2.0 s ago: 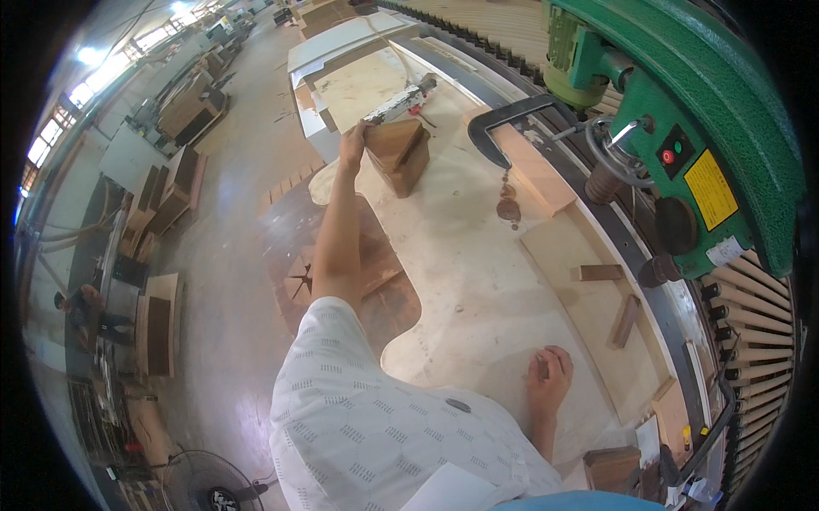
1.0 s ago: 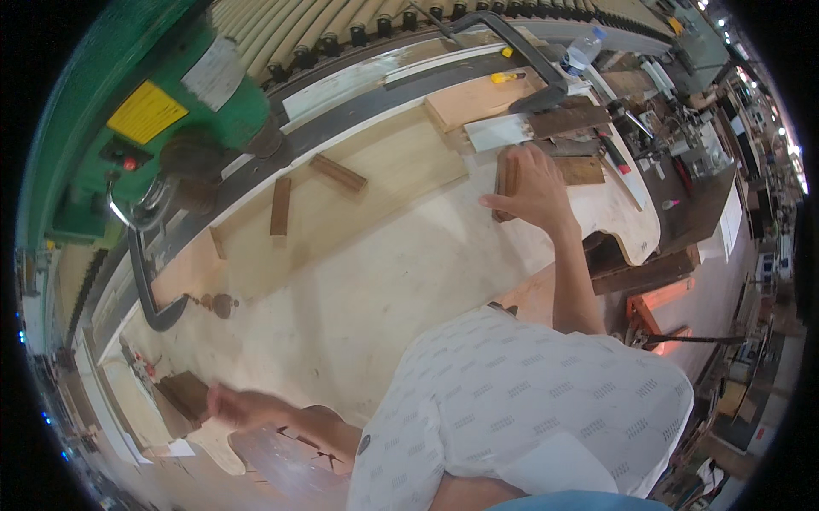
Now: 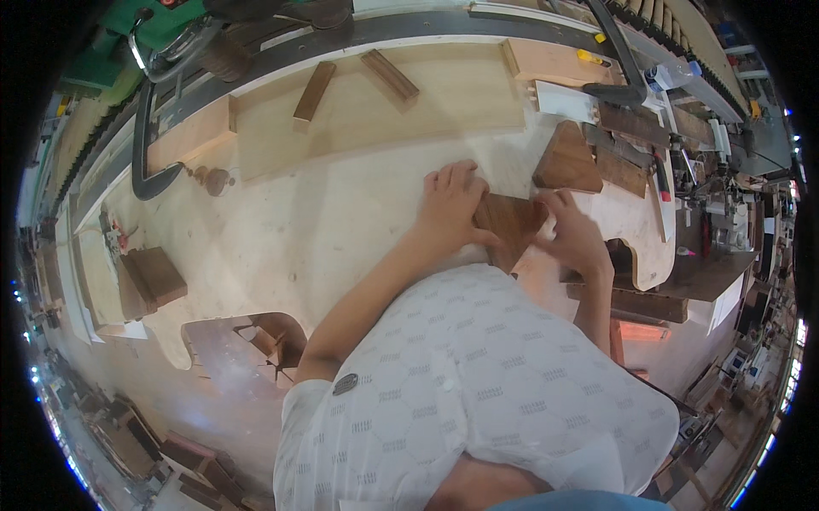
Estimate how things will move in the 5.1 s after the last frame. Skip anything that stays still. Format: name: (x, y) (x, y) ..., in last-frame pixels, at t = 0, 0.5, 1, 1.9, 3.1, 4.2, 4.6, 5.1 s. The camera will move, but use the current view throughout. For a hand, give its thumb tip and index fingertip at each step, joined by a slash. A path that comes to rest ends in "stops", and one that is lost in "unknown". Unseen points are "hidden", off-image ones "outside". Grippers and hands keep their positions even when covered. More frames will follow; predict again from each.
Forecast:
triangular dark wood block: (511, 225) (485, 207) (449, 181) (434, 207) (430, 210) (425, 210) stops
left hand: (494, 238)/(484, 185) (442, 188)/(424, 166) (420, 216)/(397, 178) (386, 201)/(358, 168) (375, 195)/(350, 167) (363, 188)/(347, 163) (356, 190)/(333, 174) (381, 229)/(342, 208)
right hand: (542, 229)/(546, 197) (506, 198)/(521, 173) (487, 189)/(507, 147) (480, 205)/(494, 149) (475, 205)/(487, 154) (470, 208)/(482, 155) (469, 239)/(470, 162) (460, 232)/(470, 168)

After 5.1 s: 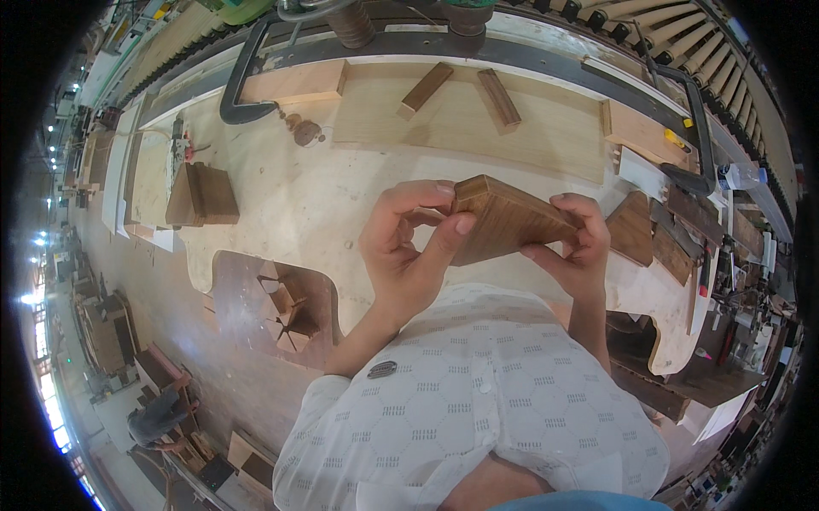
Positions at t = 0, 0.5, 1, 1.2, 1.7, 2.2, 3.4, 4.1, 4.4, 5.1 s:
triangular dark wood block: (503, 220) (502, 219) (476, 157) (468, 121) (467, 96) (464, 97) (434, 110) (431, 115) (451, 120) (452, 125)
drill press feed handle: hidden hidden hidden hidden hidden outside hidden outside (573, 10) (528, 48)
left hand: (466, 225)/(441, 194) (452, 216)/(437, 181) (471, 166)/(459, 141) (460, 160)/(451, 134) (461, 132)/(449, 109) (473, 127)/(456, 107) (431, 135)/(413, 118) (427, 141)/(417, 123) (448, 150)/(434, 128) (449, 152)/(435, 131)
right hand: (522, 256)/(550, 202) (525, 258)/(557, 220) (487, 199)/(498, 160) (482, 158)/(492, 131) (479, 129)/(490, 114) unknown

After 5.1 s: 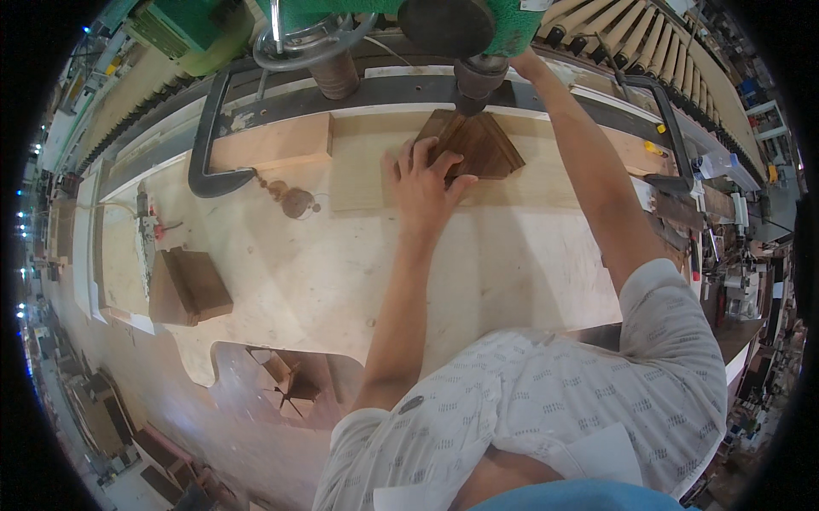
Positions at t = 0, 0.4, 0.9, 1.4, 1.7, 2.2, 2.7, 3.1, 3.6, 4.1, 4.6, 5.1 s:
triangular dark wood block: (471, 149) (468, 147) (453, 143) (473, 177) (479, 175) (467, 170) (472, 166) (468, 149) (467, 149) (466, 152) (465, 151) (474, 149)
drill press feed handle: (514, 57) (505, 65) outside hidden hidden hidden hidden hidden (551, 20) (517, 47) (502, 56) hidden
left hand: (475, 179)/(454, 160) (472, 180)/(451, 163) (459, 177)/(442, 159) (492, 213)/(462, 186) (489, 201)/(463, 171) (489, 202)/(458, 177) (465, 200)/(463, 174) (474, 185)/(454, 156) (476, 183)/(415, 142) (478, 186)/(416, 142) (474, 185)/(418, 139) (476, 180)/(446, 141)
right hand: (481, 36)/(481, 38) (466, 33)/(464, 33) outside outside outside outside outside outside (541, 40)/(561, 38) (474, 33)/(488, 47) (465, 31)/(472, 39) outside

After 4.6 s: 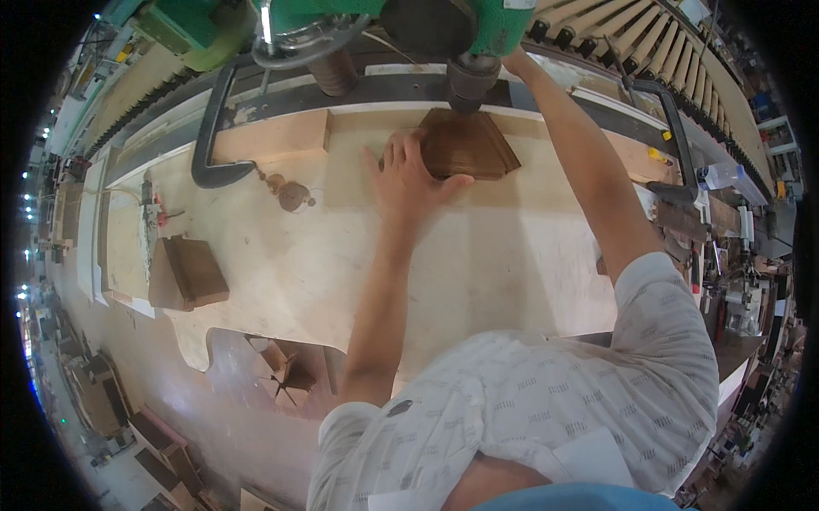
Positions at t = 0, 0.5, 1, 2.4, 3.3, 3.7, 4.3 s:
triangular dark wood block: (465, 147) (471, 143) (462, 185) (455, 141) (463, 151) (463, 144) (468, 154)
drill press feed handle: (507, 55) hidden hidden hidden hidden (524, 38) hidden
left hand: (471, 181)/(418, 133) (474, 176)/(446, 136) (484, 225)/(465, 200) (454, 178)/(415, 118) (468, 184)/(406, 118) (463, 175)/(433, 132) (465, 190)/(440, 142)
right hand: (470, 29)/(478, 37) outside unknown

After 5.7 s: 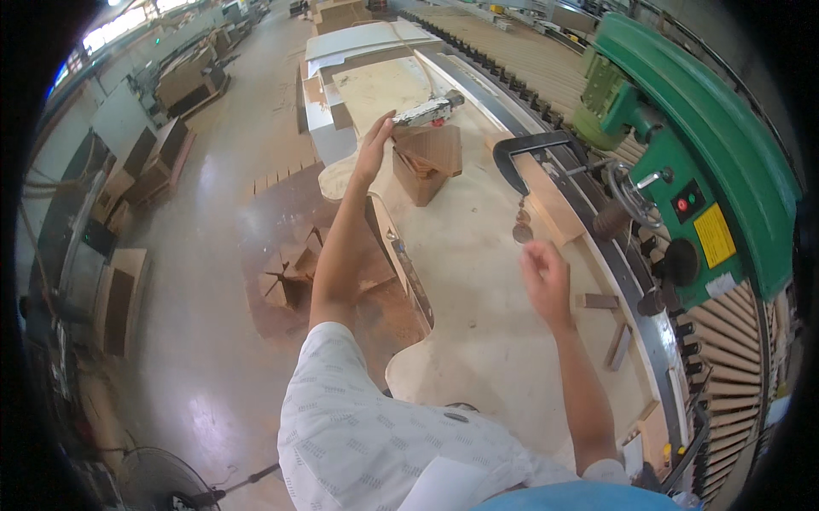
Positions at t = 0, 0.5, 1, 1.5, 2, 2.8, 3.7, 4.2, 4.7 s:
triangular dark wood block: (434, 148) (429, 144) (440, 146) (437, 144) (434, 144) (422, 141) (426, 144) (425, 134) (425, 134)
stack of triangular wood blocks: (422, 179) (427, 178) (435, 175) (433, 174) (431, 173) (425, 166) (425, 173) (427, 155) (427, 155)
left hand: (389, 121)/(394, 112) (383, 119)/(411, 122) (393, 117)/(410, 138) (399, 123)/(406, 135) (398, 116)/(400, 112) (413, 142)/(393, 112) (389, 123)/(402, 131) (389, 126)/(395, 126) (487, 173)/(504, 173)
right hand: (524, 256)/(525, 251) (445, 144)/(470, 139) (471, 127)/(457, 129) (471, 123)/(451, 125) (469, 123)/(449, 122) (458, 131)/(450, 123) (464, 124)/(450, 130) (466, 139)/(477, 127) (612, 408)/(614, 408)

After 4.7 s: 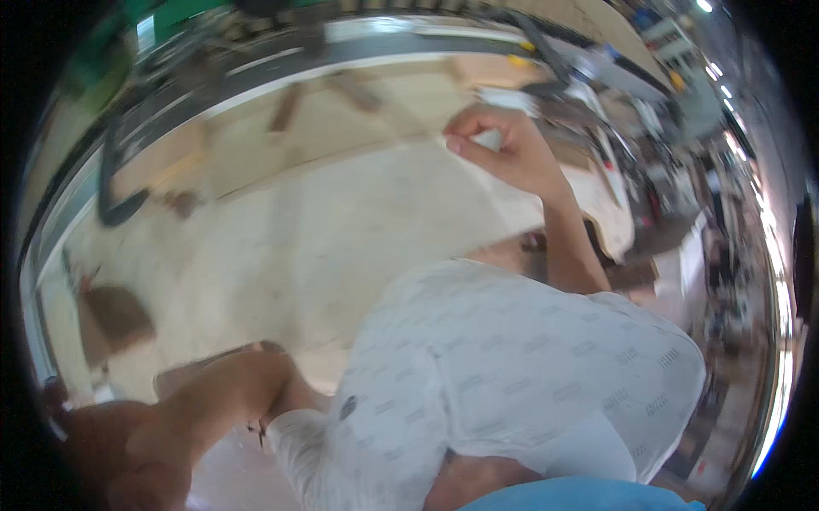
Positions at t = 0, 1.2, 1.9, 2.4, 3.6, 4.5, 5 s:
triangular dark wood block: hidden (344, 120) (334, 97) (344, 96) (337, 96) (339, 101) (340, 106)
drill press feed handle: hidden hidden hidden outside (407, 1) (423, 15) hidden
left hand: (79, 393)/(72, 359) (282, 73)/(266, 57) (329, 127)/(319, 110) (346, 125)/(337, 112) (340, 128)/(332, 118) (359, 123)/(350, 112) (355, 141)/(344, 123)
right hand: (454, 145)/(455, 140) (341, 154)/(356, 116) (343, 120)/(352, 102) outside outside/(406, 10) (442, 1)/(434, 1) outside

